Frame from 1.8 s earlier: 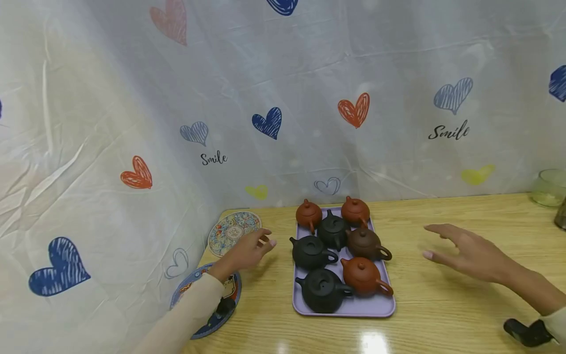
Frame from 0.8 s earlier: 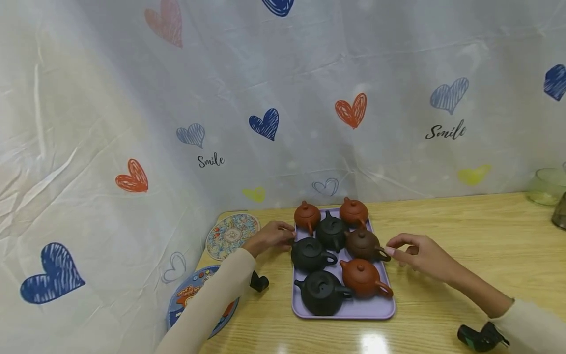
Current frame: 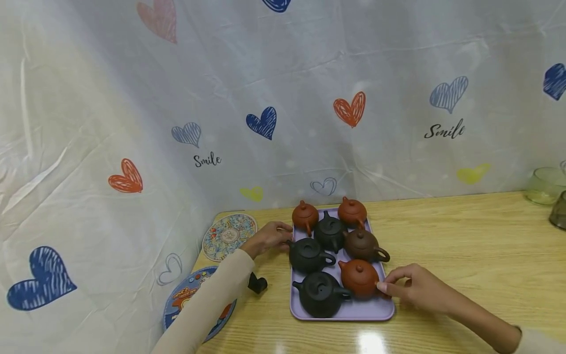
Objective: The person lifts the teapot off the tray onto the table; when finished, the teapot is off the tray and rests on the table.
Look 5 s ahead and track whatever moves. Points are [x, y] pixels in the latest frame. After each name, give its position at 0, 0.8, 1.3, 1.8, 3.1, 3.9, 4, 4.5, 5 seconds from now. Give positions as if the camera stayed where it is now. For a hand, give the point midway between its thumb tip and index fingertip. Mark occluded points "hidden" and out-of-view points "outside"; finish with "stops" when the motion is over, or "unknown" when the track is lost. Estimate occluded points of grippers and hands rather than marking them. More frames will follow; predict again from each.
wide red clay teapot: [359, 277] [359, 277] [362, 277] [373, 266] [401, 214] [390, 207] stops
right hand: [379, 290] [378, 291] [382, 288] [392, 276] [420, 216] [407, 206] [406, 206] [401, 200] [401, 201]

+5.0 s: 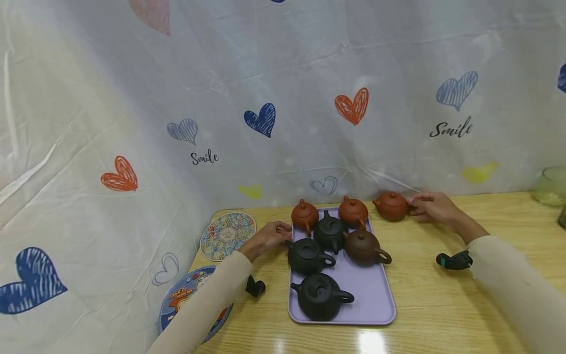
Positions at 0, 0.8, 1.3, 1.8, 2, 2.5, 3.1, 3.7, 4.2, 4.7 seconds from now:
brown clay teapot: [362, 248] [362, 248] [362, 248] [362, 248] [362, 248] [363, 249] [364, 252] [364, 253] [371, 245] [390, 235]
right hand: [404, 202] [418, 208] [394, 242] [378, 258] [377, 261] [378, 261] [378, 260] [380, 259] [389, 250] [409, 238]

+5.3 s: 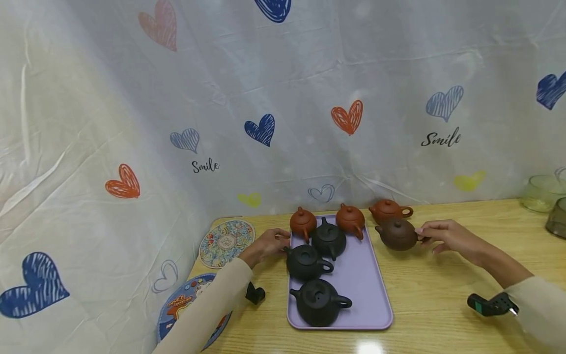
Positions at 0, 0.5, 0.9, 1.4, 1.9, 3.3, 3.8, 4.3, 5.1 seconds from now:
large black teapot: [317, 303] [317, 303] [317, 303] [317, 303] [317, 303] [317, 302] [317, 302] [318, 302] [325, 293]
right hand: [417, 235] [413, 236] [412, 235] [414, 234] [423, 226] [337, 305] [334, 305] [334, 303] [345, 293]

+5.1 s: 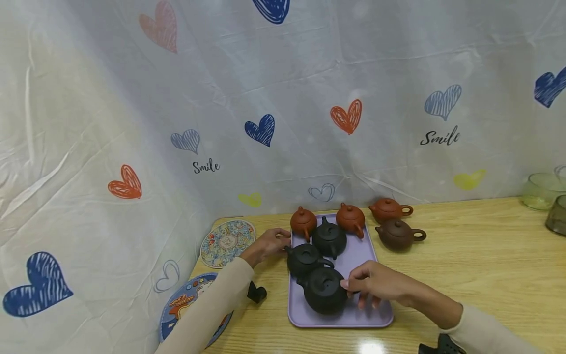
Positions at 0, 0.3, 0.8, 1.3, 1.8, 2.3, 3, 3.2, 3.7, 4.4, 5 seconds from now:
large black teapot: [325, 291] [336, 288] [362, 279] [388, 265] [405, 263] [409, 270] stops
right hand: [345, 291] [359, 288] [388, 280] [414, 267] [429, 263] [433, 268] [432, 267] [432, 258] [415, 251] [331, 265] [322, 265]

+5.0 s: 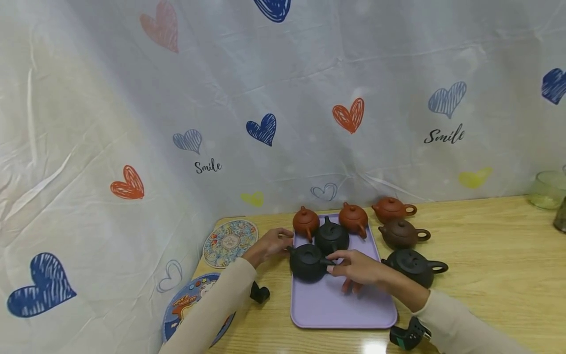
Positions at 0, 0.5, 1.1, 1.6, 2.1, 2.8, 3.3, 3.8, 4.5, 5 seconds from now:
flat round black teapot: [308, 263] [307, 263] [310, 265] [311, 272] [322, 274] [356, 288] [383, 303] [417, 317] [431, 322] [430, 324]
right hand: [324, 265] [323, 269] [324, 269] [327, 271] [339, 271] [382, 285] [415, 300] [448, 313] [461, 318] unknown

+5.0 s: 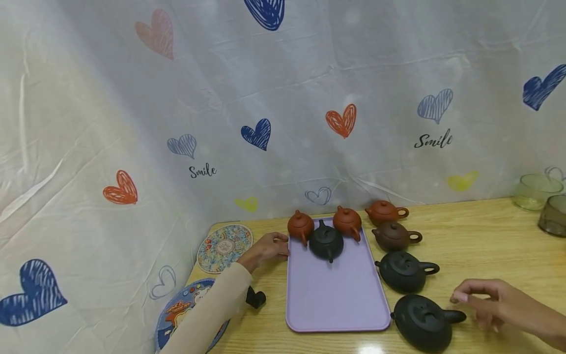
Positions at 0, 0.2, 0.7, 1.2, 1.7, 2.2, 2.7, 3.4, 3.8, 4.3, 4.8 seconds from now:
small black teapot: [326, 242] [326, 242] [326, 242] [326, 242] [325, 242] [326, 242] [331, 250] [354, 232] [387, 216] [420, 208] [434, 212]

